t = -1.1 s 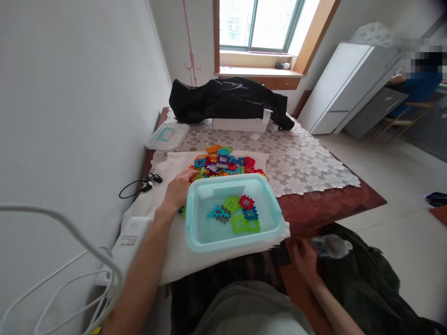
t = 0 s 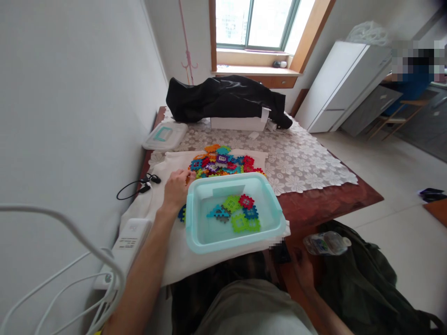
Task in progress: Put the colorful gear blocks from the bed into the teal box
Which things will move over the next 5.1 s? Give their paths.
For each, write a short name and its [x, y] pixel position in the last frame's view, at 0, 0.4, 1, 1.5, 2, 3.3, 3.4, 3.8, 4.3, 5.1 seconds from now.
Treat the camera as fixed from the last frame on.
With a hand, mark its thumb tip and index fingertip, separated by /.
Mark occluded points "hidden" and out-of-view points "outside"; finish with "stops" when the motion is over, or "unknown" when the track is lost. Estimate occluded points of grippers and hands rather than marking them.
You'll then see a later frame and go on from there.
handful of red, yellow and blue gear blocks: hidden hidden hidden [189, 181] [192, 176] [224, 193] [217, 198] stops
left hand: [194, 174]/[194, 179] [193, 189]/[191, 179] [189, 192]/[189, 179] [196, 188]/[195, 176] [200, 181]/[196, 171] [226, 180]/[232, 170] [204, 160]/[214, 164] [209, 183]/[204, 167] [208, 182]/[207, 169] [208, 185]/[211, 171]
right hand: [292, 251]/[293, 248] [293, 251]/[294, 249] [312, 226]/[309, 228] [235, 169]/[238, 156] [231, 171]/[231, 166] [233, 169]/[236, 157] [232, 177]/[235, 160] [228, 176]/[226, 165] [224, 185]/[221, 168] [224, 185]/[219, 172]

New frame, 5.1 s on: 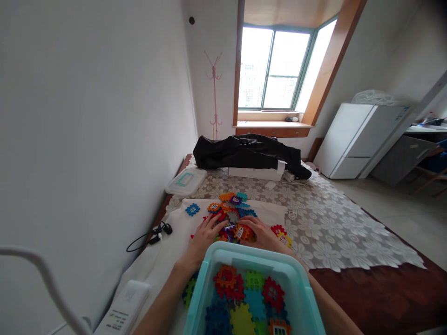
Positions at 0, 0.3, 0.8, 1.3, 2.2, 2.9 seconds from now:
handful of orange and red gear blocks: [242, 233] [243, 231] [246, 229] [271, 206] hidden hidden
left hand: [223, 240]/[228, 223] [224, 235]/[227, 223] [224, 236]/[227, 223] [221, 230]/[223, 220] [218, 234]/[221, 221] [211, 228]/[220, 224]
right hand: [241, 244]/[235, 226] [241, 240]/[234, 222] [243, 230]/[237, 227] [269, 204]/[263, 209] unknown

